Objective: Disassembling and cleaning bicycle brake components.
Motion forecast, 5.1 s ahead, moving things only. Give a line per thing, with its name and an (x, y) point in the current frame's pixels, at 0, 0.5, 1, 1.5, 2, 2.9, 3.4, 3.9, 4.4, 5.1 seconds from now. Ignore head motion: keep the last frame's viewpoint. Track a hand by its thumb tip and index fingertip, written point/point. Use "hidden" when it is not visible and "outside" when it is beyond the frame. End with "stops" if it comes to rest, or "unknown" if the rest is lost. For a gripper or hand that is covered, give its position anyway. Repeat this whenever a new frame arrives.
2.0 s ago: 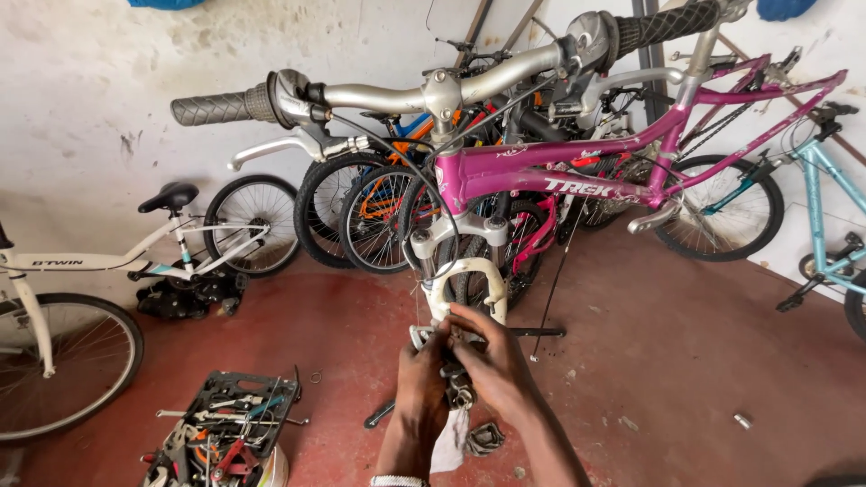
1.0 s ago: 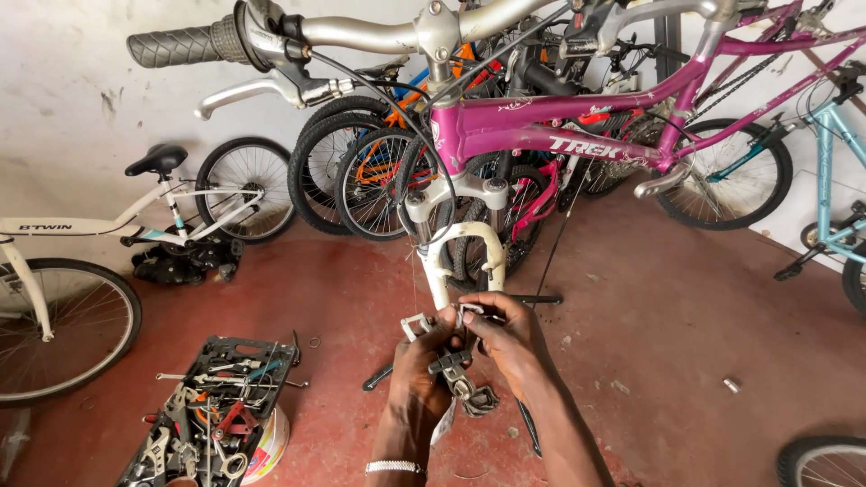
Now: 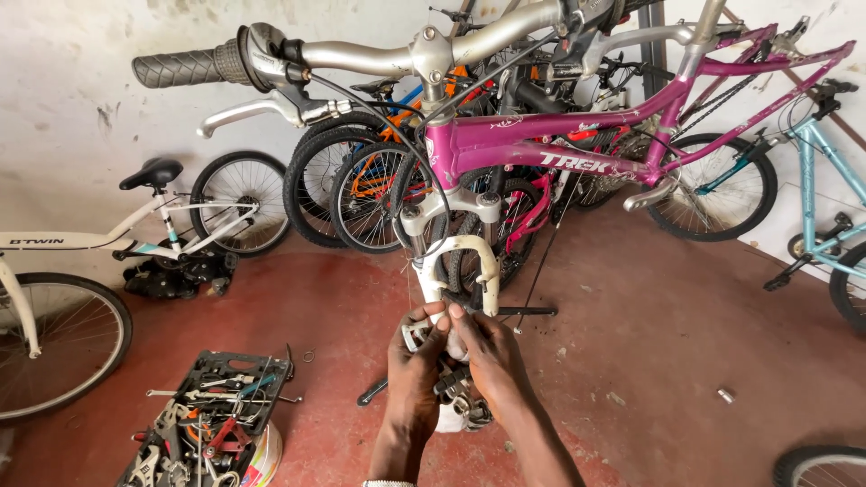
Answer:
silver V-brake arms with pads: (444, 360) (440, 365) (442, 367) (444, 359) (453, 360) (460, 368) (448, 369) (459, 370) (465, 360) (462, 345)
stained white rag: (453, 399) (441, 424) (451, 407) (449, 443) (482, 412) (472, 424) (455, 428) (468, 434) (470, 430) (468, 413)
left hand: (444, 326)/(442, 306) (440, 337)/(444, 321) (432, 329)/(428, 326) (465, 339)/(460, 331) (475, 345)/(458, 331) (464, 340)/(470, 327) (445, 339)/(452, 328) (467, 348)/(454, 324) (476, 347)/(477, 338) (476, 333)/(472, 333)
right hand: (456, 314)/(453, 342) (452, 335)/(444, 326) (453, 334)/(445, 329) (499, 304)/(483, 309) (499, 303)/(484, 312) (494, 329)/(488, 313) (471, 349)/(464, 330) (474, 343)/(469, 352) (489, 344)/(472, 354) (488, 343)/(475, 358)

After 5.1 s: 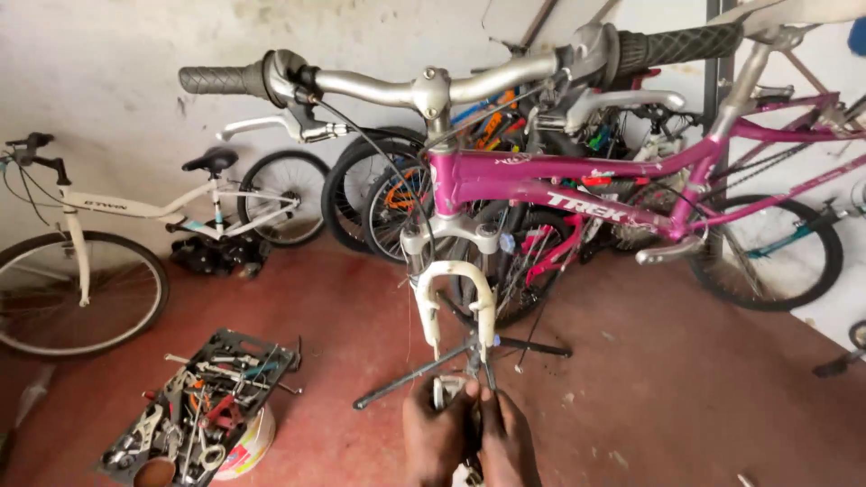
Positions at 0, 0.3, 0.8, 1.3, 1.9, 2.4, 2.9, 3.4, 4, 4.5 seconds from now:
silver V-brake arms with pads: (457, 398) (453, 367) (448, 342) (440, 342) (441, 343) (442, 342) (448, 340) (450, 342) (465, 378) (491, 375)
stained white rag: (465, 475) (461, 444) (456, 327) (457, 418) (457, 420) (462, 417) (465, 418) (476, 404) (490, 386) (486, 453)
left hand: (472, 386)/(467, 386) (465, 356)/(461, 359) (456, 340)/(427, 289) (449, 335)/(441, 315) (444, 336)/(447, 325) (453, 337)/(451, 322) (462, 331)/(442, 304) (461, 334)/(438, 304) (488, 367)/(439, 307) (508, 358)/(461, 284)
right hand: (486, 393)/(472, 409) (478, 369)/(466, 389) (475, 344)/(458, 370) (469, 345)/(450, 359) (469, 340)/(450, 359) (475, 336)/(456, 351) (488, 328)/(466, 345) (481, 337)/(468, 355) (510, 373)/(494, 381) (531, 360)/(517, 373)

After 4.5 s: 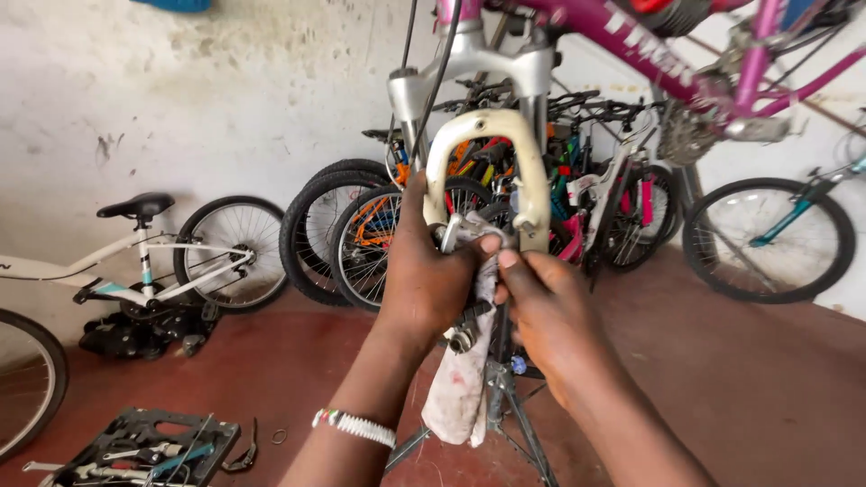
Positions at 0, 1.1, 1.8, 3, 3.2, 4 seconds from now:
silver V-brake arms with pads: (464, 277) (465, 318) (477, 369) (459, 374) (415, 389) (433, 256)
stained white rag: (460, 372) (475, 399) (482, 383) (465, 359) (492, 363) (500, 349)
cream bicycle fork with silver handlebar: (470, 68) (470, 68) (470, 68) (470, 68) (470, 68) (423, 144)
left hand: (482, 249)/(428, 172) (476, 301)/(464, 294) (464, 311)/(481, 316) (443, 356)/(450, 347) (376, 338)/(385, 363) (438, 200)/(421, 169)
right hand: (509, 256)/(494, 279) (496, 296)/(477, 307) (510, 303)/(494, 306) (467, 335)/(436, 327) (498, 305)/(474, 294) (478, 251)/(472, 258)

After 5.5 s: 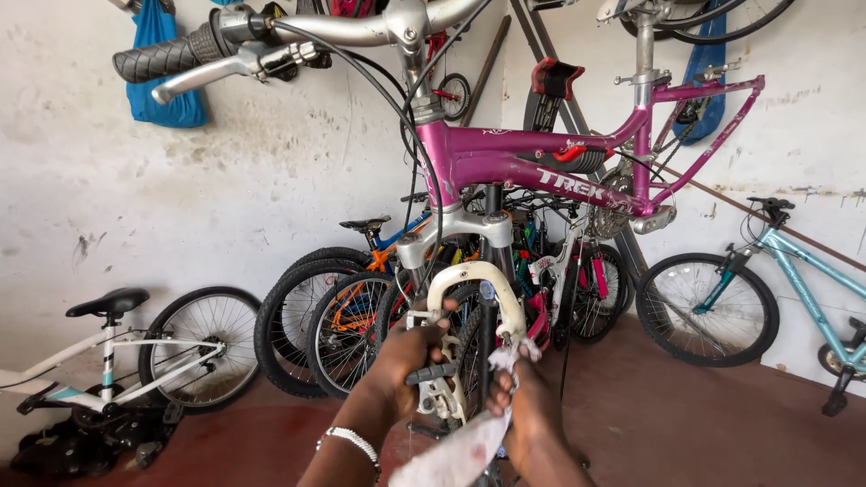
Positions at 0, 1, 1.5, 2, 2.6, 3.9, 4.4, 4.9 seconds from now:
silver V-brake arms with pads: (434, 375) (426, 383) (430, 386) (430, 389) (431, 390) (434, 396) (444, 396) (473, 402)
stained white rag: (467, 440) (456, 455) (466, 480) (474, 453) (461, 479) (493, 471) (479, 479) outside
left hand: (443, 325)/(451, 310) (446, 327)/(457, 302) (448, 326)/(458, 301) (452, 331)/(462, 304) (453, 340)/(461, 306) (458, 343)/(464, 310) (455, 336)/(459, 300) (457, 332)/(443, 299)
right hand: (519, 353)/(506, 353) (462, 369)/(449, 373) (470, 378)/(465, 373) (482, 374)/(480, 371) (466, 378)/(463, 377) (467, 378)/(470, 367) (484, 379)/(466, 382) (470, 423)/(477, 407)

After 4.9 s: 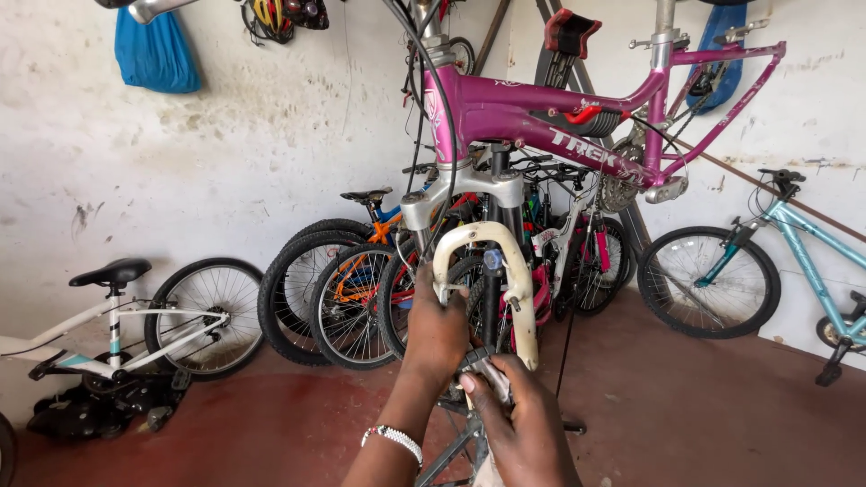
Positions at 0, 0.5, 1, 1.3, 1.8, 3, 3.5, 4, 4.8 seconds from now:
silver V-brake arms with pads: (474, 365) (462, 350) (465, 289) (458, 281) (450, 275) (473, 363) (477, 358) (473, 373) (462, 374)
stained white rag: (490, 467) (502, 484) (532, 414) (526, 419) (519, 422) (582, 439) (540, 461) (549, 456) (514, 444)
left hand: (458, 296)/(444, 262) (456, 284)/(449, 262) (431, 238)/(448, 244) (391, 260)/(442, 249) (424, 273)/(413, 266) (472, 346)/(479, 323) (476, 342)/(495, 326) (478, 359)/(486, 356) (453, 359)/(472, 342)
right hand: (471, 385)/(477, 370) (461, 375)/(471, 377) (497, 309)/(492, 306) (479, 308)/(478, 307) (481, 301)/(481, 314) (566, 363)/(533, 371) (515, 363)/(501, 354) (541, 327)/(523, 364) (503, 372)/(495, 359)

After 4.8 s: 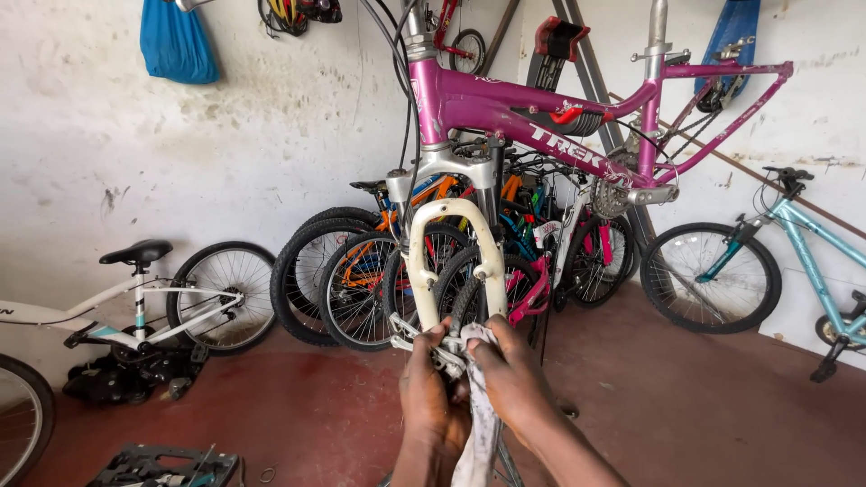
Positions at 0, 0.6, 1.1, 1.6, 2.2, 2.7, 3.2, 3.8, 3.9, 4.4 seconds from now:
stained white rag: (480, 413) (476, 413) (488, 438) (505, 424) (490, 418) (496, 434) (517, 454) (499, 458) (502, 457) (506, 463)
left hand: (428, 334)/(447, 319) (432, 327)/(453, 315) (444, 336)/(462, 318) (415, 345)/(428, 321) (426, 348)/(443, 324) (417, 342)/(432, 319) (438, 342)/(453, 320) (442, 347)/(456, 329) stops
right hand: (474, 348)/(469, 336) (474, 349)/(465, 341) (490, 342)/(492, 335) (505, 332)/(498, 339) (475, 356)/(468, 357) (488, 350)/(477, 351) (489, 362)/(490, 349) (484, 371)/(486, 357) (487, 366)/(489, 354) (488, 382)/(480, 357)

